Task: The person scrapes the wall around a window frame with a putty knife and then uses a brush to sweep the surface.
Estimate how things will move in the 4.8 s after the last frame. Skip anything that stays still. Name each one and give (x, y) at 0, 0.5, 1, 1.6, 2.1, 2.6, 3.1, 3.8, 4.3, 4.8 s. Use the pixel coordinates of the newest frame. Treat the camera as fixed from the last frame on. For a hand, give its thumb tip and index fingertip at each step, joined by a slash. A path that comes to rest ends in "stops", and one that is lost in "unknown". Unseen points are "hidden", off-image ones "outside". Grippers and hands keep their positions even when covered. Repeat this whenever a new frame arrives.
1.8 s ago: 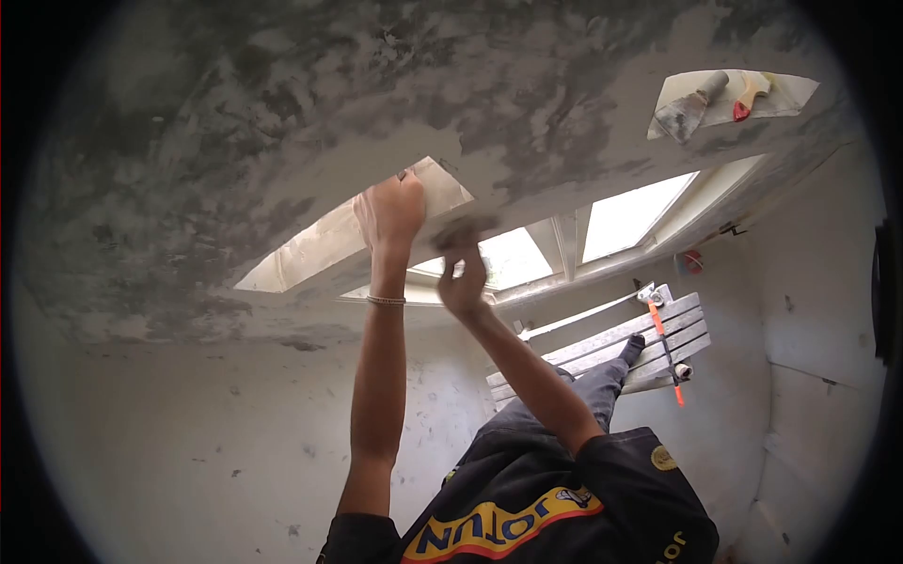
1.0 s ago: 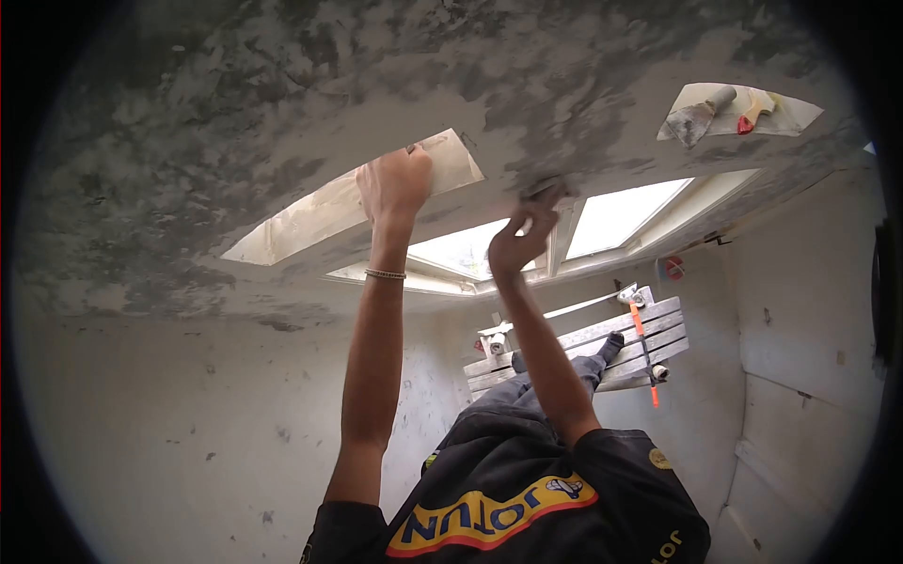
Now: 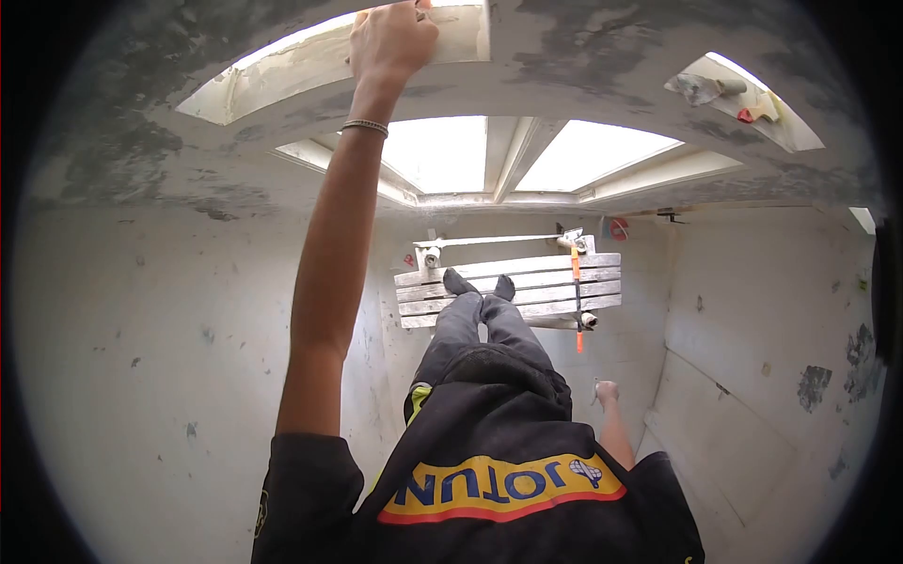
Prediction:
folded grey sandpaper: (598, 393) (593, 335) (516, 250) (522, 89) (511, 84) (462, 81) (396, 89) (499, 73) (434, 80) (448, 77)
left hand: (423, 13)/(415, 18) (425, 5)/(416, 1) (322, 28)/(328, 11) (318, 21)/(318, 35) stops
right hand: (598, 382)/(600, 383) (602, 329)/(600, 330) (530, 250)/(528, 244) (497, 98)/(503, 95) (458, 88)/(459, 91) (422, 87)/(420, 86) (383, 93)/(382, 96) (456, 75)/(456, 75) (408, 83)/(406, 85) (419, 85)/(416, 86)

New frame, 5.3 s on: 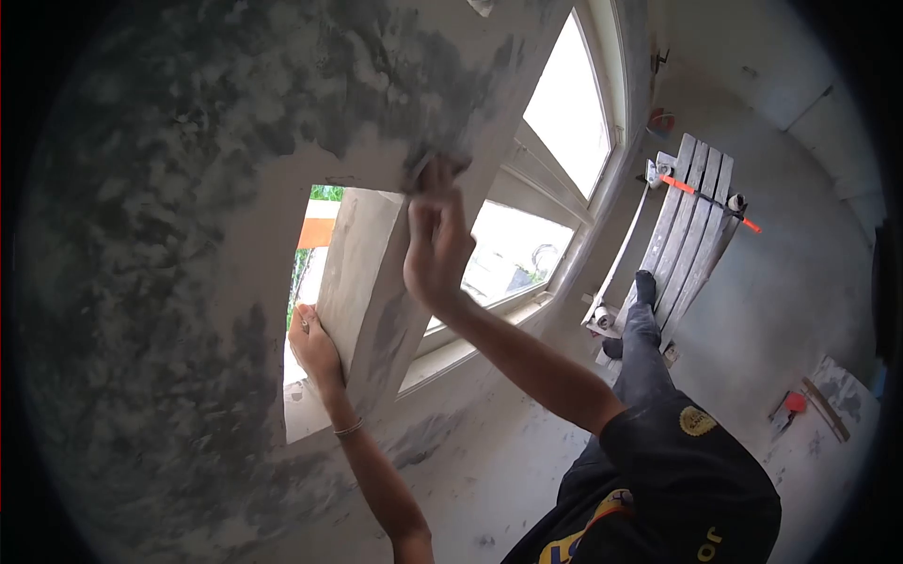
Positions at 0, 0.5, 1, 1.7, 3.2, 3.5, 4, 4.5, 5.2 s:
folded grey sandpaper: (433, 168) (403, 266) (417, 285) (485, 157) (495, 148) (508, 136) (518, 85) (493, 118) (451, 250)
right hand: (415, 224)/(416, 217) (398, 283)/(401, 282) (421, 292)/(419, 294) (469, 191)/(469, 178) (481, 186)/(481, 182) (496, 166)/(504, 142) (504, 118)/(504, 108) (468, 164)/(469, 158) (446, 262)/(450, 240)

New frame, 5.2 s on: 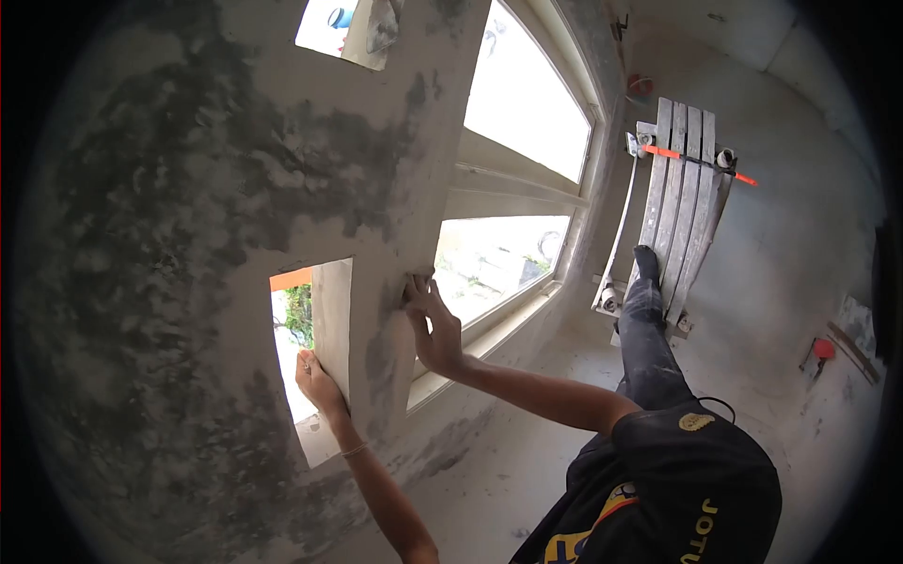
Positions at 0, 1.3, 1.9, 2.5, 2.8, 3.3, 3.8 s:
folded grey sandpaper: (416, 286) (435, 230) (447, 153) (460, 124) (430, 259) (418, 294) (423, 276)
right hand: (414, 298)/(414, 277) (431, 250)/(431, 246) (449, 165)/(446, 164) (456, 153)/(453, 137) (433, 268)/(431, 240) (417, 310)/(416, 311) (422, 296)/(421, 288)

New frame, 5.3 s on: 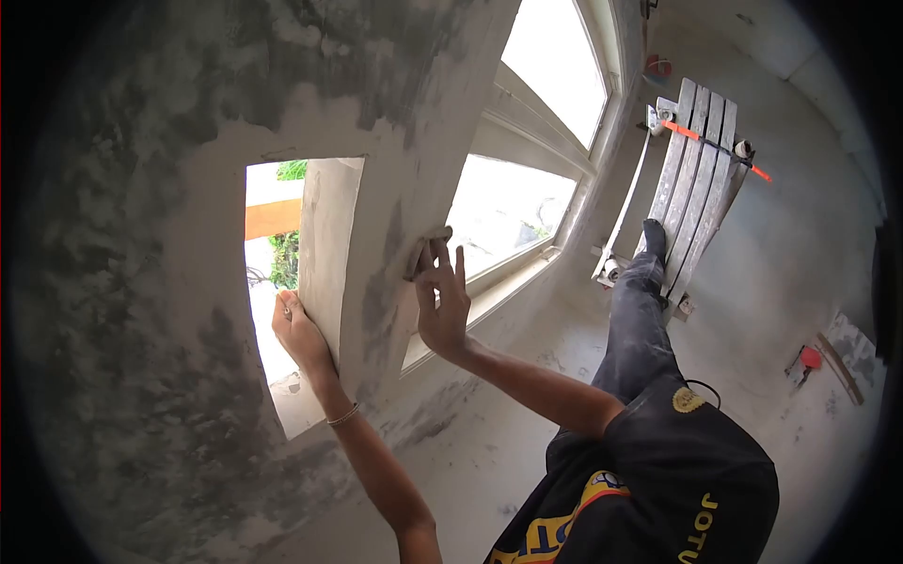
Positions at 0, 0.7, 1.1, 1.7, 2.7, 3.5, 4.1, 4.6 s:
folded grey sandpaper: (427, 250) (438, 218) (430, 252) (431, 248) (414, 236) (400, 199) (394, 350) (421, 289)
left hand: (285, 291)/(307, 299) (285, 290)/(307, 301) (285, 290)/(307, 295) (284, 289)/(306, 292) (288, 290)/(306, 299) (285, 293)/(290, 286) (292, 294)/(305, 290) (435, 444)/(441, 428)
right hand: (424, 287)/(420, 283) (430, 253)/(428, 251) (428, 268)/(426, 270) (433, 256)/(429, 258) (403, 274)/(400, 277) (399, 253)/(385, 250) (411, 360)/(399, 362) (435, 307)/(433, 310)

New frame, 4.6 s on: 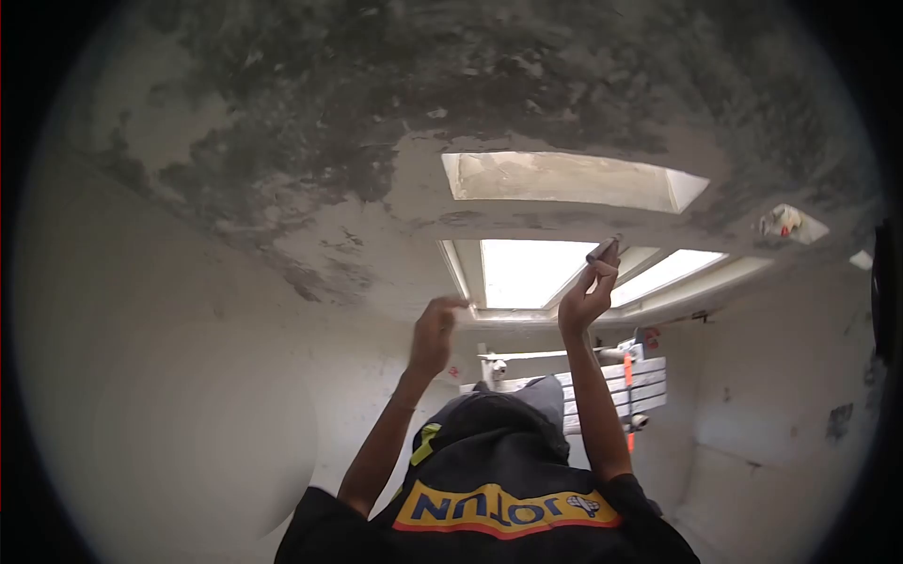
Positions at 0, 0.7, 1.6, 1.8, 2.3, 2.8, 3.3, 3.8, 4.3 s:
folded grey sandpaper: (602, 252) (424, 306) (547, 337) (583, 322) (575, 324) (553, 333) (533, 340) (523, 353) (517, 340)
paintbrush with red-tipped handle: (789, 223) (789, 223) (789, 223) (789, 223) (794, 229) (730, 293) (585, 367) (591, 304) (560, 352)
left hand: (455, 310)/(465, 307) (386, 353)/(403, 353) (517, 336)/(532, 344) (559, 321)/(569, 328) (555, 337)/(563, 336) (537, 349)/(548, 344) (512, 363)/(521, 355) (514, 370)/(514, 365) (505, 366)/(507, 360)
right hand: (587, 264)/(586, 263) (442, 308)/(434, 301) (578, 334)/(570, 326) (722, 283)/(720, 269) (795, 239)/(797, 231) (769, 304)/(753, 295) (616, 340)/(618, 342) (605, 300)/(605, 299) (594, 323)/(593, 321)

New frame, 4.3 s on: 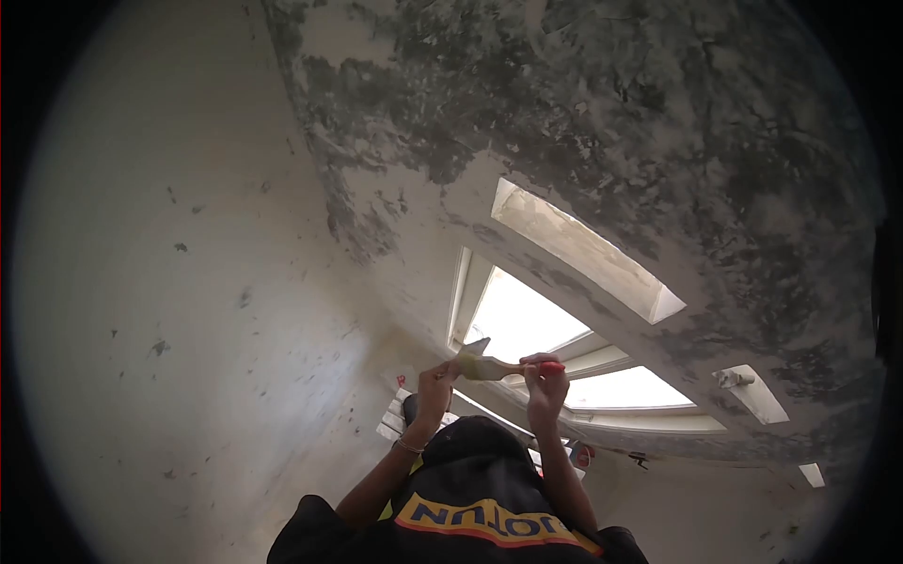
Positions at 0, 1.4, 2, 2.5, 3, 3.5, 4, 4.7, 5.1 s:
folded grey sandpaper: (474, 348) (471, 353) (435, 357) (431, 343) (446, 356) (474, 362) (491, 370) (464, 349) (459, 340)
paintbrush with red-tipped handle: (501, 368) (541, 214) (463, 216) (639, 290) (492, 232) (681, 337) (611, 292) (640, 357) (633, 344)
left hand: (453, 360)/(457, 360) (453, 354)/(453, 353) (410, 359)/(413, 366) (413, 344)/(412, 351) (434, 353)/(437, 364) (457, 357)/(455, 369) (475, 366)/(473, 374) (447, 348)/(449, 362) (442, 341)/(445, 355)
right hand: (538, 362)/(538, 359) (529, 242)/(531, 238) (471, 236)/(467, 230) (610, 313)/(611, 311) (473, 266)/(473, 264) (685, 371)/(687, 367) (606, 331)/(610, 327) (623, 387)/(622, 381) (624, 371)/(626, 370)

